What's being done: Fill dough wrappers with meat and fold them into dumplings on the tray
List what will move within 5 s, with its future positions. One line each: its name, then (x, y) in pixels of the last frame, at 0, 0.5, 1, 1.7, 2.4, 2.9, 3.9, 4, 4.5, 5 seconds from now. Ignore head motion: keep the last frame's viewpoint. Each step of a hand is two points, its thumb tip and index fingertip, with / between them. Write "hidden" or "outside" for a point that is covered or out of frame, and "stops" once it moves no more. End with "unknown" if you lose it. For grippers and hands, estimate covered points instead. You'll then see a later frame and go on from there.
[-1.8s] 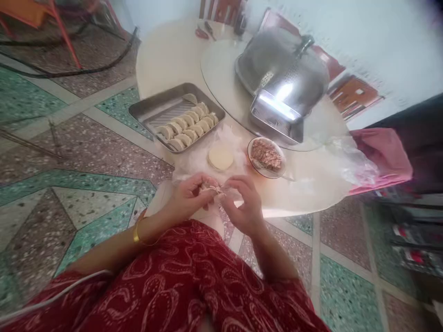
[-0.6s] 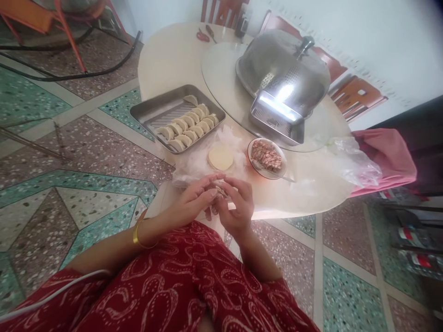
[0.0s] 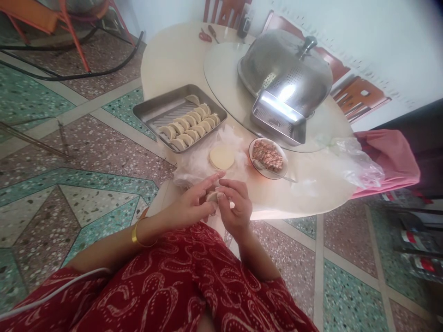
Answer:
folded crescent dumpling: (213, 196) (209, 200) (230, 216) (233, 211) (232, 218) (227, 209) (232, 213) (234, 211) (234, 211) (230, 210)
left hand: (217, 205)/(224, 173) (218, 204)/(222, 171) (228, 222)/(241, 217) (232, 212)/(232, 208) (237, 223)/(241, 221) (228, 217)/(239, 205) (230, 217)/(244, 208) (231, 215)/(246, 210) (231, 217)/(243, 205) (223, 206)/(221, 208)
right hand: (222, 194)/(214, 190) (221, 199)/(212, 191) (246, 181)/(215, 173) (245, 182)/(228, 185) (232, 187)/(227, 185) (239, 187)/(229, 178) (238, 188)/(227, 179) (239, 188)/(227, 179) (243, 187)/(229, 178) (245, 188)/(229, 178)

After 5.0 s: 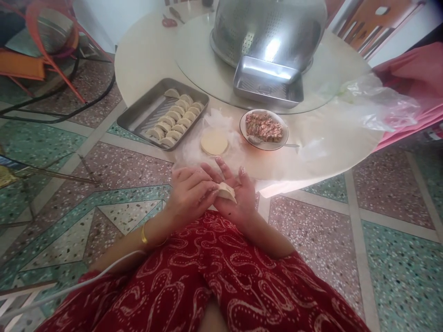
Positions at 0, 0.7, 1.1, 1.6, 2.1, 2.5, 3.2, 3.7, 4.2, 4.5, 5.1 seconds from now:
left hand: (216, 189)/(215, 192) (223, 189)/(224, 186) (227, 189)/(227, 191) (228, 191)/(229, 190) (227, 193)/(227, 188) (220, 190)/(220, 193) (226, 194)/(226, 195) (220, 188)/(218, 190) stops
right hand: (238, 166)/(217, 160) (234, 167)/(215, 162) (228, 169)/(216, 164) (228, 168)/(215, 165) (229, 168)/(215, 165) (230, 169)/(215, 165) (229, 169)/(213, 167) (235, 169)/(218, 164) (239, 168)/(223, 162) stops

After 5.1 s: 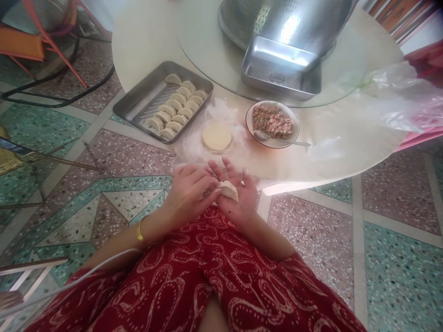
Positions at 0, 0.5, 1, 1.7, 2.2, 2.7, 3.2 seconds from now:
folded crescent dumpling: (228, 190) (229, 191) (230, 194) (231, 195) (230, 189) (225, 187) (205, 169)
left hand: (219, 189)/(215, 189) (221, 187)/(216, 189) (226, 189)/(224, 191) (229, 193)/(231, 193) (216, 188)/(216, 185) (219, 189)/(222, 175) (201, 173)/(213, 168)
right hand: (242, 168)/(225, 159) (240, 169)/(224, 160) (235, 170)/(220, 161) (235, 170)/(220, 163) (244, 166)/(229, 157) (241, 165)/(225, 156) (220, 144)/(201, 134)

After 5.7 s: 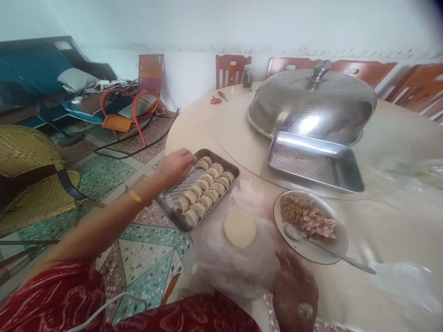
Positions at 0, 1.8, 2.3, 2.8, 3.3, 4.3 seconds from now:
left hand: (192, 163)/(195, 164) (201, 167)/(200, 163) (202, 168)/(201, 164) (216, 188)/(215, 188) (233, 238)/(236, 232) (237, 237)/(236, 238)

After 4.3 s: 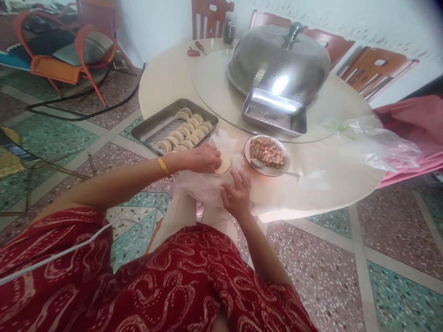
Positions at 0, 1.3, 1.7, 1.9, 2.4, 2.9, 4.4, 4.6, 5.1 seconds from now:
round dough wrapper: (222, 163) (216, 153) (210, 141) (207, 162) (217, 204) (218, 200) (224, 193) (225, 195) (225, 198)
metal spoon: (275, 170) (275, 170) (275, 170) (275, 170) (275, 170) (275, 170) (275, 170) (275, 170) (264, 165)
left hand: (214, 169)/(213, 170) (207, 150)/(213, 155) (209, 131)/(230, 145) (194, 140)/(226, 145) (210, 177)/(231, 183) (205, 179)/(230, 181) (217, 177)/(234, 179) (220, 178)/(236, 182) (220, 180)/(236, 184)
right hand: (223, 189)/(222, 189) (222, 144)/(222, 147) (212, 147)/(213, 150) (206, 178)/(204, 176) (217, 190)/(216, 191) (234, 184)/(231, 182) (259, 161)/(253, 163) (265, 171)/(258, 171) (261, 157)/(256, 158)

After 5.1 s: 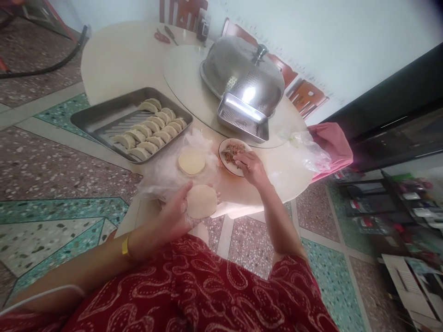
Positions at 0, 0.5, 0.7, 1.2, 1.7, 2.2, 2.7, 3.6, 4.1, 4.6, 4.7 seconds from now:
round dough wrapper: (201, 201) (205, 204) (205, 204) (206, 202) (207, 202) (208, 201) (208, 201) (221, 186) (218, 188) (215, 189) (215, 189)
metal spoon: (236, 167) (250, 175) (253, 169) (250, 174) (250, 174) (247, 174) (249, 171) (249, 174) (247, 187) (245, 194) (247, 196)
spoonful of minced meat: hidden hidden hidden hidden (237, 166) (234, 167) (234, 167) (235, 167) (224, 179) (215, 188) (214, 188)
left hand: (196, 183)/(211, 186) (199, 186)/(214, 188) (199, 187)/(215, 189) (202, 185)/(215, 189) (203, 185)/(216, 188) (204, 184)/(216, 188) (207, 183)/(218, 187) (216, 171)/(229, 178) (212, 168)/(228, 175) (205, 173)/(225, 176) (205, 172)/(225, 175)
right hand: (235, 160)/(230, 161) (253, 178)/(247, 176) (263, 175)/(258, 171) (260, 179)/(255, 176) (257, 180)/(252, 177) (255, 181)/(248, 178) (256, 175)/(251, 174) (266, 179)/(258, 178) (263, 191)/(255, 190) (263, 209)/(257, 203) (265, 213)/(260, 206)

